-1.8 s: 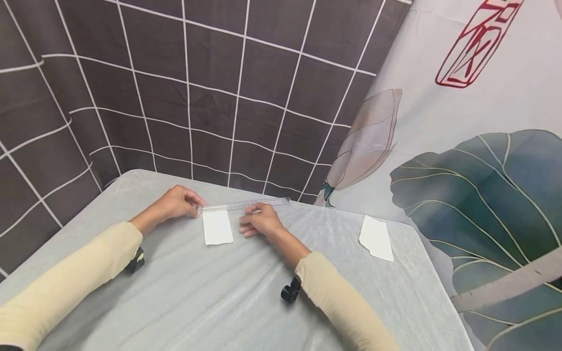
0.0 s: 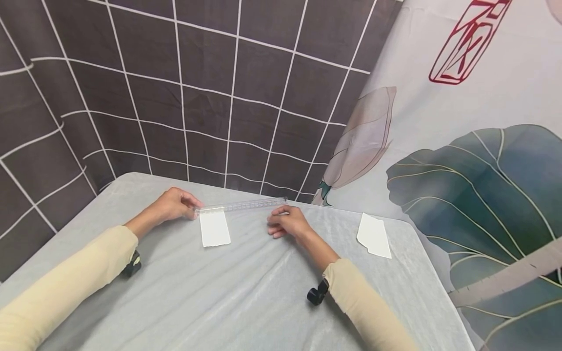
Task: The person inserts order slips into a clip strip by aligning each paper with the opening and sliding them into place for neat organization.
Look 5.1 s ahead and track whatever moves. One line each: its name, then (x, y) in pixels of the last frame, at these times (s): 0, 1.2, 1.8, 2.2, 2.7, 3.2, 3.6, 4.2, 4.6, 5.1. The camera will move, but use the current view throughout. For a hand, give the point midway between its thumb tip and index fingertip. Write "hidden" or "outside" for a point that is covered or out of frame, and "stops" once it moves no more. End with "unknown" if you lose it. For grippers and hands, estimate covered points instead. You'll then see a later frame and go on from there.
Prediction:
right hand: (272, 217) (289, 216) (299, 217) (305, 217) (315, 216) (321, 217) (330, 217) (341, 217) (347, 217) (359, 218)

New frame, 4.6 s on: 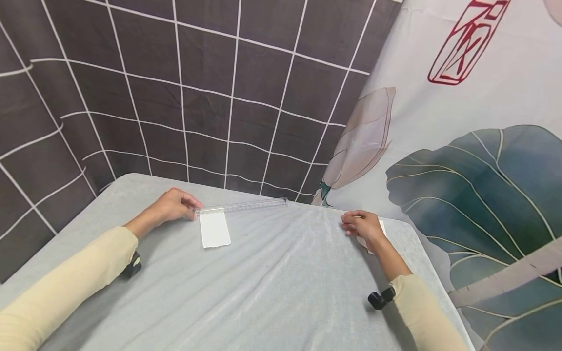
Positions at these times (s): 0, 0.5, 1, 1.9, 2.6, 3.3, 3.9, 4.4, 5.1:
right hand: (347, 217) (359, 218) (368, 222) (380, 232) (386, 234) (387, 235) (387, 232) (390, 226) (391, 224)

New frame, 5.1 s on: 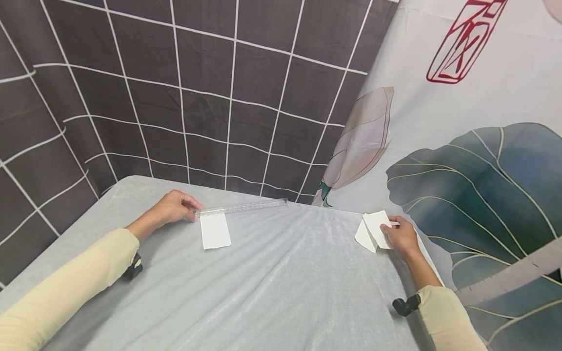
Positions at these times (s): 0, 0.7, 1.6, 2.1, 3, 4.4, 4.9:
white paper order slip: (380, 230) (373, 228) (363, 226) (357, 224) (344, 223) (329, 221) (323, 220)
right hand: (392, 223) (386, 221) (375, 219) (367, 218) (354, 215) (340, 213) (333, 213)

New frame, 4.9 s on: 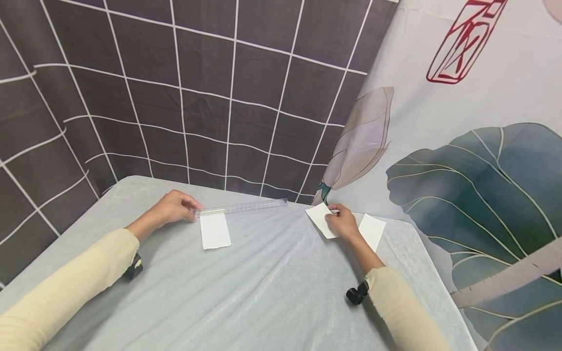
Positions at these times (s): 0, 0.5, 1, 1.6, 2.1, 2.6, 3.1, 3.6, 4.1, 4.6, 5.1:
white paper order slip: (323, 220) (318, 220) (311, 218) (304, 218) (298, 216) (295, 216) (291, 215) (287, 216) (286, 216) stops
right hand: (333, 213) (327, 211) (321, 210) (313, 210) (308, 209) (304, 210) (300, 211) (297, 211) (295, 212) stops

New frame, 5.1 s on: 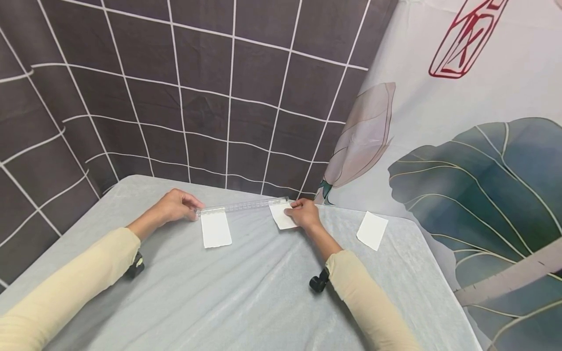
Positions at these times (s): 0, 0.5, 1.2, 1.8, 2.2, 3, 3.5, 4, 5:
white paper order slip: (284, 214) (283, 216) (280, 216) (278, 216) (275, 217) (269, 219) (266, 219) (262, 217) (258, 218)
right hand: (292, 210) (290, 210) (288, 209) (285, 209) (283, 209) (276, 210) (273, 211) (269, 212) (264, 212)

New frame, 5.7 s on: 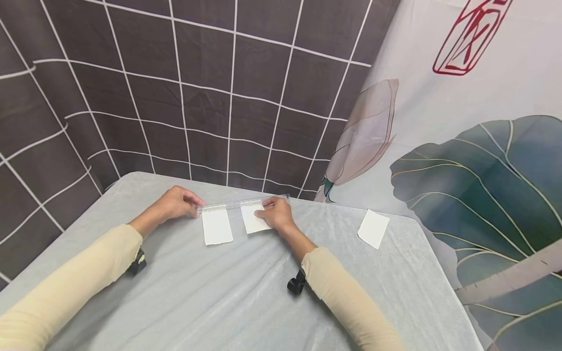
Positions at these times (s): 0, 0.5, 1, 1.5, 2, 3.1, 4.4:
right hand: (262, 210) (259, 211) (255, 211) (253, 212) (253, 212) (269, 209) (299, 208)

